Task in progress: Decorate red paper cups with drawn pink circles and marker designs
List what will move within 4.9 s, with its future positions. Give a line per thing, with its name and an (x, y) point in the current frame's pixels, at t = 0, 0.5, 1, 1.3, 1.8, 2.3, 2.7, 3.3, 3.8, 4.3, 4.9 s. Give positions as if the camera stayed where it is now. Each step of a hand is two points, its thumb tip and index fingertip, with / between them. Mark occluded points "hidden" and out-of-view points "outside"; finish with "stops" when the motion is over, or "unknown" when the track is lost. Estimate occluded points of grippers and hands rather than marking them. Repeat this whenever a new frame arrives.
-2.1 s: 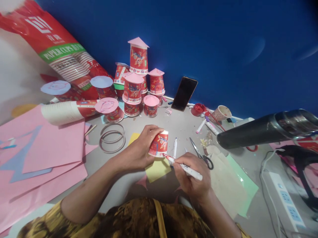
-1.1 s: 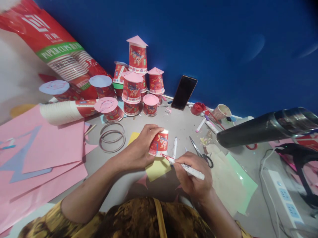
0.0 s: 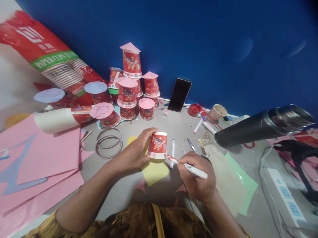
white marker with red tip: (187, 167) (185, 167) (183, 169) (183, 168) (184, 167) (184, 167) (182, 169) (184, 167) (184, 168) (188, 153) (175, 162)
left hand: (151, 154)/(158, 131) (150, 155)/(158, 131) (155, 155)/(159, 131) (153, 155)/(159, 132) (152, 155)/(159, 132) (155, 156)/(160, 133) (157, 157)/(160, 133) (157, 156)/(160, 133) (157, 157)/(161, 133) (152, 156)/(158, 130) (158, 164)/(160, 130)
right hand: (182, 162)/(178, 167) (179, 162)/(176, 167) (177, 165)/(173, 169) (177, 163)/(174, 169) (178, 163)/(175, 168) (178, 163)/(176, 169) (176, 165)/(173, 171) (178, 163)/(176, 170) (178, 163)/(176, 170) (179, 158)/(180, 154) (172, 162)/(167, 163)

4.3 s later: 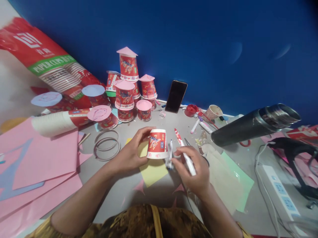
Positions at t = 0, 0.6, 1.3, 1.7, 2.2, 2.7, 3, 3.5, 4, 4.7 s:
white marker with red tip: (185, 152) (172, 161) (179, 169) (178, 169) (180, 167) (178, 168) (179, 168) (182, 167) (182, 167) (179, 170)
left hand: (150, 157)/(155, 131) (156, 164)/(157, 131) (155, 158)/(157, 133) (152, 158)/(157, 133) (150, 158)/(157, 133) (152, 159)/(157, 134) (150, 159)/(157, 134) (148, 159)/(157, 135) (149, 160)/(157, 135) (153, 161)/(159, 136)
right hand: (176, 158)/(176, 153) (169, 162)/(164, 163) (176, 166)/(172, 169) (174, 166)/(170, 170) (177, 165)/(172, 169) (175, 166)/(171, 171) (177, 165)/(172, 170) (178, 164)/(175, 170) (178, 163)/(175, 170) (176, 165)/(173, 172)

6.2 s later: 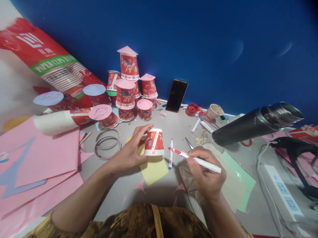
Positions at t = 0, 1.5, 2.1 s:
red patterned paper cup: (154, 142) (159, 146) (158, 146)
white marker with red tip: (195, 160) (191, 169) (190, 162)
left hand: (148, 156)/(154, 128) (155, 161)/(156, 134) (150, 160)/(156, 134)
right hand: (188, 158)/(188, 160) (183, 168)/(181, 168) (183, 161)/(181, 162)

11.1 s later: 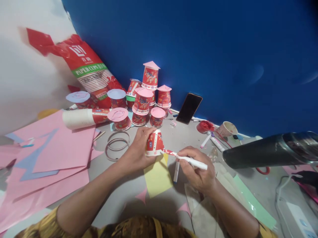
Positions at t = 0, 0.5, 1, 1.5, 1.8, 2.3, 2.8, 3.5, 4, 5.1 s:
white marker with red tip: (185, 159) (179, 166) (178, 166) (179, 166) (178, 167) (178, 169) (178, 168) (187, 161) (182, 166) (182, 166)
left hand: (157, 153)/(159, 131) (156, 156)/(160, 132) (156, 157)/(161, 133) (156, 157)/(161, 134) (157, 159)/(162, 135) (155, 159)/(162, 135) (156, 160)/(163, 136) (156, 156)/(161, 133) (155, 155)/(161, 134) (159, 156)/(162, 134)
right hand: (181, 159)/(176, 157) (171, 165)/(170, 167) (169, 166)/(168, 168) (170, 166)/(169, 168) (168, 166)/(168, 169) (169, 167)/(167, 171) (169, 166)/(168, 169) (180, 158)/(177, 162) (176, 164)/(173, 166) (175, 164)/(172, 168)

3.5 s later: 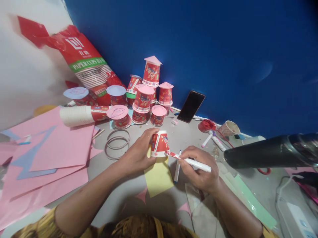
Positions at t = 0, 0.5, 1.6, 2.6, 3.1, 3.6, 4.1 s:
white marker with red tip: (189, 161) (185, 166) stops
right hand: (182, 159)/(180, 163) (177, 164)/(175, 167) (177, 165)/(174, 169) (178, 163)/(176, 167) stops

